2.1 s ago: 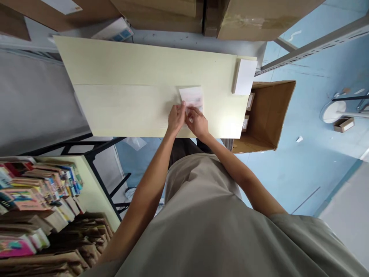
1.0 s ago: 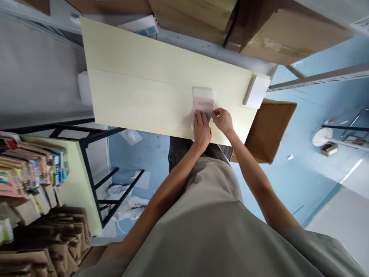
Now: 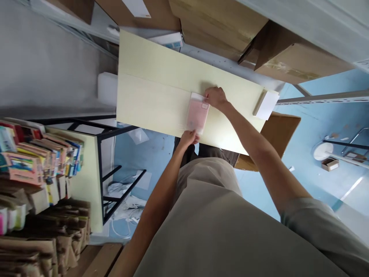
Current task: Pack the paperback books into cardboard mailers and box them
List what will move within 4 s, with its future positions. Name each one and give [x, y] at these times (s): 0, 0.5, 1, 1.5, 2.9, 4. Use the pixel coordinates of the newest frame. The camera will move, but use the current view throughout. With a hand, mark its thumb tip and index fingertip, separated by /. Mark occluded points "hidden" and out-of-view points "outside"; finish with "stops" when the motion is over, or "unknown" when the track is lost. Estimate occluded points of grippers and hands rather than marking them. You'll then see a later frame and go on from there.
yellow and black utility knife: hidden outside outside outside [194, 109] [189, 107]
left hand: [196, 130]/[198, 136] [186, 116]/[189, 114] [191, 103]/[196, 101] outside [178, 106]/[189, 100] [180, 108]/[189, 99]
right hand: [202, 101]/[205, 99] [202, 119]/[204, 118] [215, 100]/[218, 99] outside [191, 113]/[197, 103] [188, 114]/[190, 102]

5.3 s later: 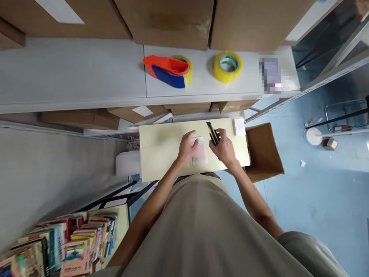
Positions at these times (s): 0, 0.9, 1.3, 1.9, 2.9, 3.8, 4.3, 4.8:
pink paperback book in translucent wrap: [199, 152] [199, 152] [198, 149] [197, 144] [194, 144] [184, 136] [165, 148] [156, 140]
yellow and black utility knife: [213, 135] [207, 79] stops
left hand: [196, 140]/[198, 132] [192, 156]/[191, 152] [197, 160]/[196, 156] [190, 148]/[193, 148] [189, 146]/[184, 139] [191, 154]/[188, 147] [154, 150]/[161, 152] [147, 142]/[150, 141]
right hand: [212, 142]/[213, 130] [203, 121]/[201, 113] [205, 155]/[206, 151] [201, 150]/[200, 148] [203, 142]/[206, 151] [179, 151]/[184, 145] [165, 143]/[170, 147] unknown

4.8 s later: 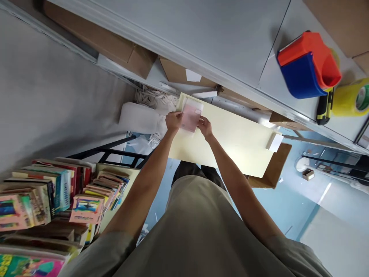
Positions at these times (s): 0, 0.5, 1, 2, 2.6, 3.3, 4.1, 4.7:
cardboard mailer box with white labels: hidden hidden outside outside hidden outside [239, 168] [241, 165]
left hand: [182, 114]/[183, 114] [179, 137]/[181, 135] [157, 242]/[156, 250] outside outside outside/[138, 263] [205, 157]/[207, 145] [210, 156]/[210, 154]

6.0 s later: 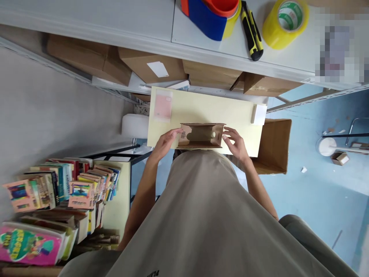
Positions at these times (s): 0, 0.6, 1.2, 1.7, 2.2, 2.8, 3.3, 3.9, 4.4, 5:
orange and blue tape dispenser: [211, 15] [211, 15] [211, 15] [211, 15] [211, 15] [204, 74] [200, 114] [178, 129] [182, 128] [190, 134]
left hand: [177, 132]/[182, 131] [188, 139]/[186, 128] [185, 131]/[182, 129] [186, 130]/[180, 125] [183, 108]/[180, 102] [191, 84]/[191, 73] [195, 132]/[193, 132] [159, 110]/[162, 117] [163, 118]/[167, 124] [179, 123]/[179, 130]
right hand: [223, 136]/[220, 135] [218, 139]/[219, 127] [219, 132]/[218, 132] [219, 131]/[217, 130] [224, 111]/[221, 107] unknown

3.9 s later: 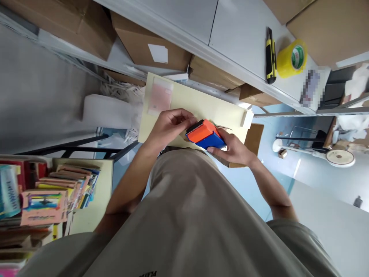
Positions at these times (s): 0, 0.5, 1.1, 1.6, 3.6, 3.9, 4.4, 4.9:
cardboard mailer box with white labels: [222, 131] [222, 131] [222, 131] [192, 126] [199, 135] [202, 138] [214, 142] [224, 141]
orange and blue tape dispenser: [206, 135] [216, 136] [207, 138] [203, 135] [210, 138] [236, 143] [245, 147] [248, 148]
left hand: [198, 117]/[192, 122] [182, 119]/[180, 124] [185, 122]/[182, 128] [189, 121]/[187, 124] [201, 139]/[202, 130] [195, 141]/[195, 132] [197, 142]/[197, 134] [200, 146]/[202, 134]
right hand: [206, 149]/[208, 138] [206, 140]/[223, 145] [198, 140]/[213, 144] [194, 137]/[210, 142] [199, 143]/[215, 143] [224, 146]/[238, 150] [240, 149]/[248, 155] [245, 151]/[252, 155]

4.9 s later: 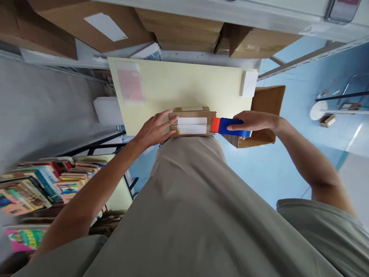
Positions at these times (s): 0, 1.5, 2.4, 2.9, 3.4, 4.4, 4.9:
cardboard mailer box with white labels: [192, 123] [196, 113] [193, 110] [194, 113] [194, 113] [191, 95] [187, 100]
orange and blue tape dispenser: [231, 127] [249, 115] [232, 108] [211, 59] outside outside outside
left hand: [176, 131]/[179, 117] [178, 127]/[184, 110] [179, 129]/[181, 104] [207, 58]/outside [174, 79]/[151, 50] [167, 99]/[165, 96] [169, 120]/[170, 116]
right hand: [223, 132]/[240, 135] [246, 112]/[259, 115] [232, 110]/[237, 111] unknown

